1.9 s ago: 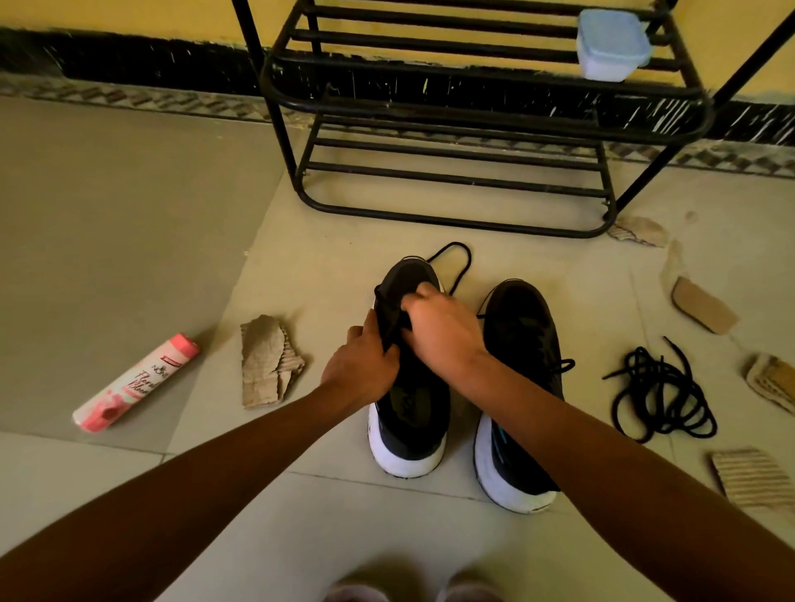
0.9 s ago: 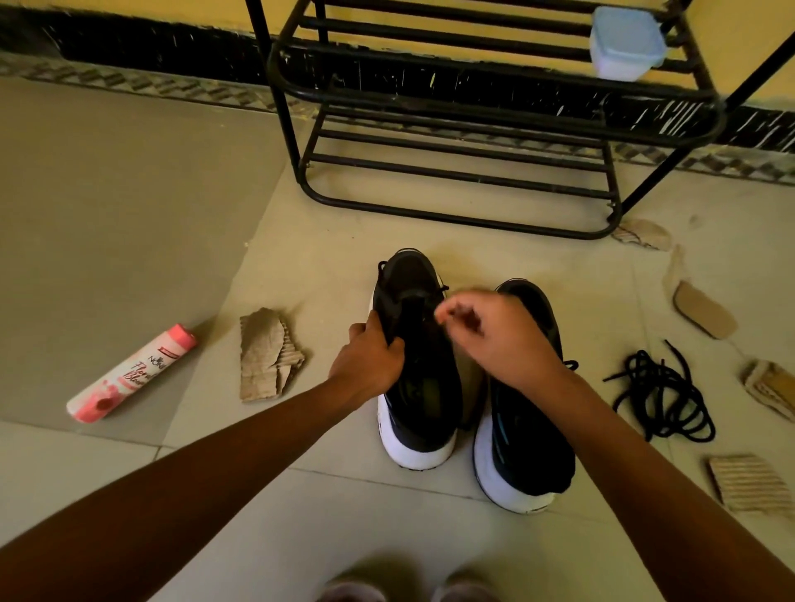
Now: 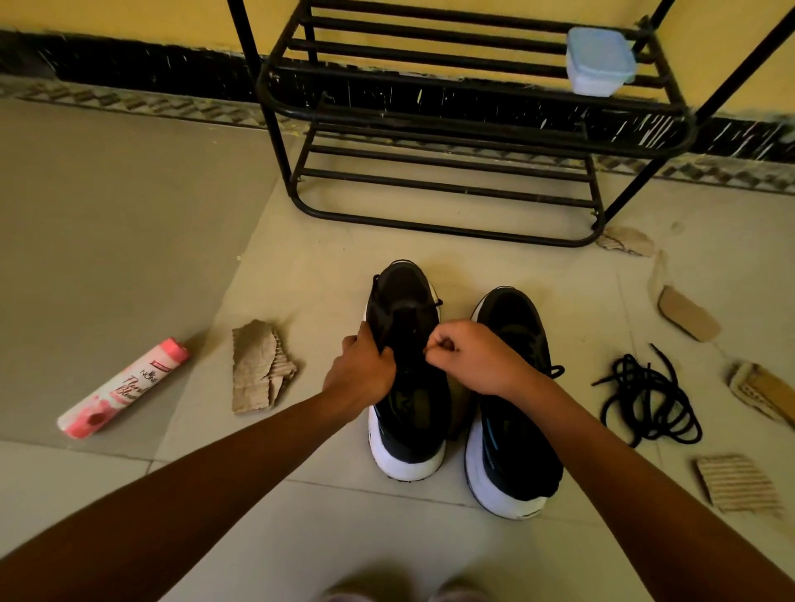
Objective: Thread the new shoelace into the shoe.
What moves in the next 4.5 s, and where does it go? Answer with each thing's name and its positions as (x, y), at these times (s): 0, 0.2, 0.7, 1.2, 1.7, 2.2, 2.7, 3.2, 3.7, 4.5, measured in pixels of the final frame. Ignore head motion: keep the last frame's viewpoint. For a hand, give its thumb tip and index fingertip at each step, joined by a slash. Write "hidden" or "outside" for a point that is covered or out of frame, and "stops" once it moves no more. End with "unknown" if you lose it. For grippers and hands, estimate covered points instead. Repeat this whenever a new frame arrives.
black sneaker with white sole: (406, 374) (406, 376) (412, 386) (412, 382) (414, 384) (417, 412) (419, 390) (423, 390) (411, 389) (412, 391)
black shoelace: (426, 341) (429, 354) (414, 320) (434, 294) (432, 329) (434, 364) (431, 371) (428, 324) (429, 331) (422, 330)
left hand: (385, 344)/(378, 329) (384, 349)/(376, 336) (392, 262)/(383, 271) (419, 272)/(422, 267) (420, 343)/(394, 314) (423, 356)/(407, 352) (411, 330)/(391, 329) (390, 352)/(398, 316) (399, 343)/(404, 333) (402, 346)/(409, 320)
right hand: (422, 351)/(425, 359) (427, 382)/(442, 394) (404, 387)/(428, 378) (402, 387)/(413, 378) (413, 365)/(424, 392) (421, 384)/(427, 409) (424, 417)/(434, 460) (420, 368)/(432, 353) (436, 365)/(432, 326) (439, 368)/(427, 320)

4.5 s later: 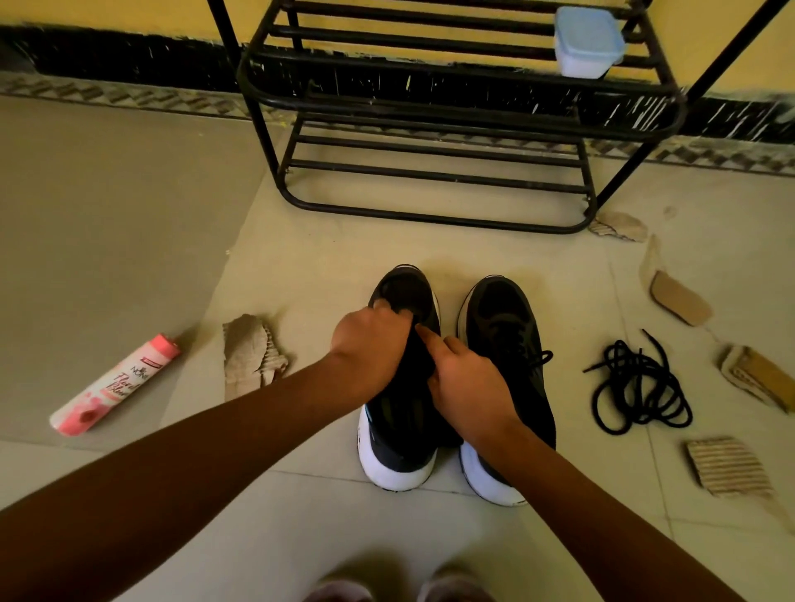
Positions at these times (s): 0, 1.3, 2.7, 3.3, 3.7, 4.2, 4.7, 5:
black shoelace: (411, 320) (422, 321) (405, 321) (420, 318) (396, 323) (402, 375) (425, 353) (423, 348)
left hand: (391, 336)/(398, 310) (398, 306)/(400, 311) (386, 344)/(378, 329) (400, 358)/(402, 344) (384, 322)/(385, 323) (417, 362)/(412, 373) (425, 336)/(408, 317) (418, 335)/(413, 333)
right hand: (428, 358)/(416, 310) (427, 363)/(413, 319) (426, 359)/(414, 316) (428, 361)/(414, 321) (427, 361)/(416, 323) (430, 354)/(423, 320) (427, 351)/(430, 361) (425, 355)/(426, 346)

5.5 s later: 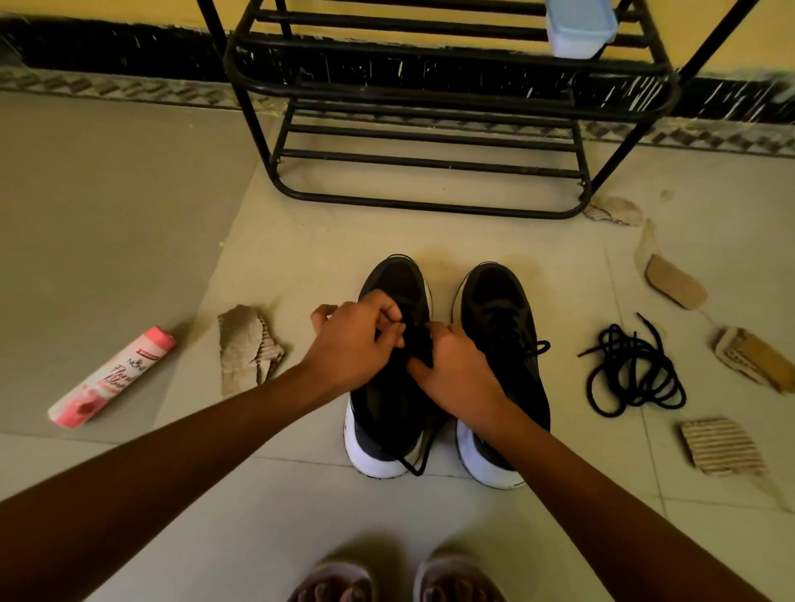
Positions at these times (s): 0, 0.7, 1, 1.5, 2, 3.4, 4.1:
black shoelace: (411, 333) (440, 285) (447, 310) (449, 216) outside outside (389, 40)
left hand: (403, 321)/(403, 322) (419, 315)/(403, 299) (404, 443)/(428, 417) (403, 158)/(435, 156) outside outside outside
right hand: (407, 353)/(418, 333) (468, 284)/(447, 293) (485, 259)/(466, 241) (544, 138)/(489, 107) outside outside (400, 314)/(400, 311)

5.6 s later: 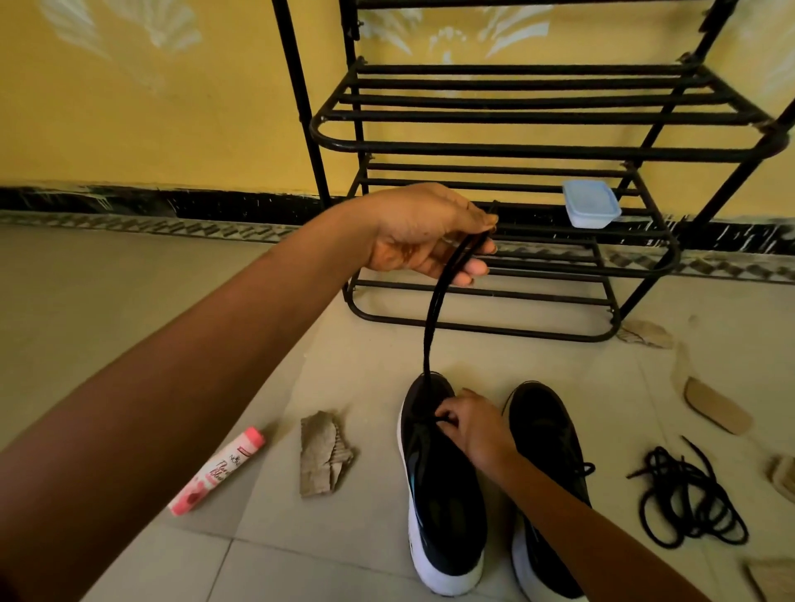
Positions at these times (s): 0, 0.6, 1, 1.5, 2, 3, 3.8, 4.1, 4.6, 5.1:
black shoelace: (434, 310) (437, 316) (448, 284) (462, 273) (459, 273) (371, 435) (371, 463) (354, 427) (387, 433) (388, 431)
left hand: (490, 222)/(497, 234) (498, 245)/(502, 258) (504, 173)/(509, 194) (529, 143)/(529, 161) (517, 137)/(523, 156) (399, 373)/(401, 375) (398, 424)/(399, 435) (369, 385)/(359, 399) (418, 370)/(425, 395) (427, 364)/(422, 386)
right hand: (437, 416)/(434, 406) (443, 402)/(442, 396) (447, 434)/(447, 421) (439, 417)/(441, 410) (456, 416)/(454, 407) (429, 446)/(446, 410) (439, 452)/(453, 410) (433, 449)/(450, 413) (440, 450)/(449, 414) (437, 455)/(450, 418)

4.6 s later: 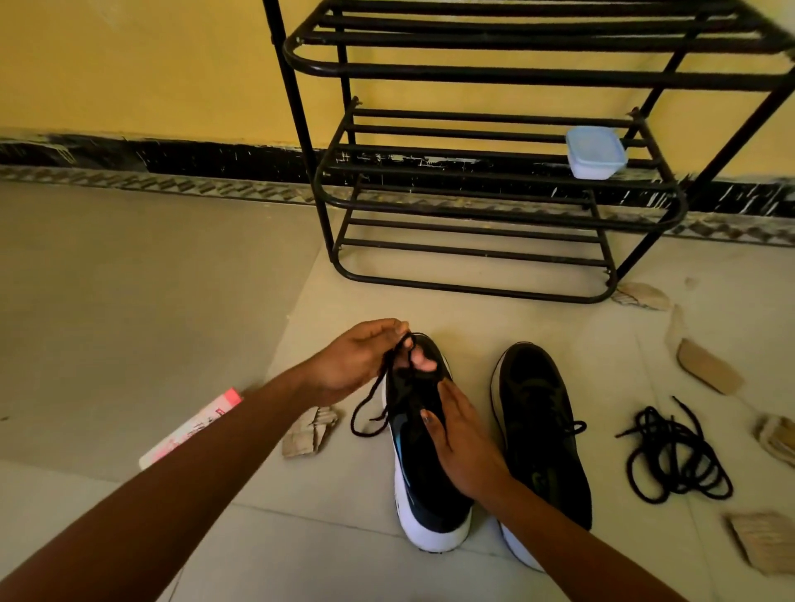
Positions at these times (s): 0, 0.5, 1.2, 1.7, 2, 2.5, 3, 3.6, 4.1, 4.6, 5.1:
black sneaker with white sole: (429, 443) (429, 442) (426, 423) stops
black shoelace: (373, 391) (373, 388) (352, 330) (446, 177) (482, 191) (504, 135) (499, 115) (371, 222) (406, 371) (410, 305) (417, 302)
left hand: (407, 325)/(414, 351) (417, 317)/(411, 341) (425, 219)/(428, 256) outside (486, 8)/outside outside outside (267, 34)/(283, 29) (383, 351)/(380, 348) (423, 352)/(423, 362) (405, 348)/(374, 301)
right hand: (430, 410)/(440, 376) (426, 415)/(440, 380) (409, 329)/(395, 317) (404, 249)/(395, 239) (467, 159)/(429, 175) outside/(450, 72) outside/(442, 57) (440, 339)/(445, 355) (448, 332)/(436, 330) (424, 291)/(415, 291) (441, 302)/(431, 303)

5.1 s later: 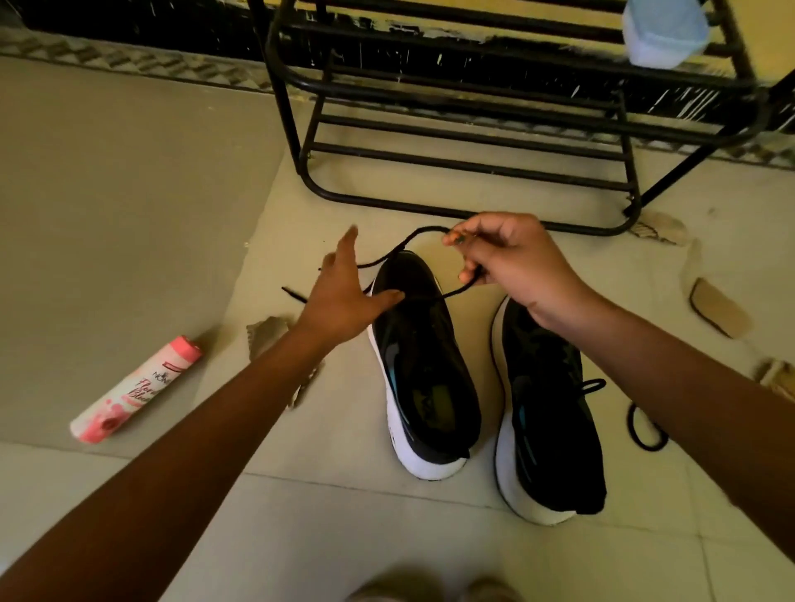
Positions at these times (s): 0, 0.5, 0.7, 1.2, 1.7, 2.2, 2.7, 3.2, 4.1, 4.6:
black sneaker with white sole: (424, 367) (424, 367) (426, 375) (439, 430) stops
black shoelace: (420, 236) (410, 244) (366, 225) (412, 261) (393, 288) (404, 305) (395, 302) stops
left hand: (398, 292)/(358, 229) (356, 232)/(376, 219) (342, 212)/(352, 178) (413, 229)/(419, 182) (363, 244)/(358, 201) (427, 366)/(431, 346) (390, 368)/(399, 361) (401, 377)/(406, 367) stops
right hand: (452, 236)/(439, 237) (464, 263)/(463, 251) (416, 368)/(434, 312) (420, 420)/(434, 344) (435, 350)/(433, 353) (428, 360)/(428, 367) (403, 393)/(403, 379) (407, 395)/(405, 375) (419, 378)/(411, 374) (421, 379)/(413, 379)

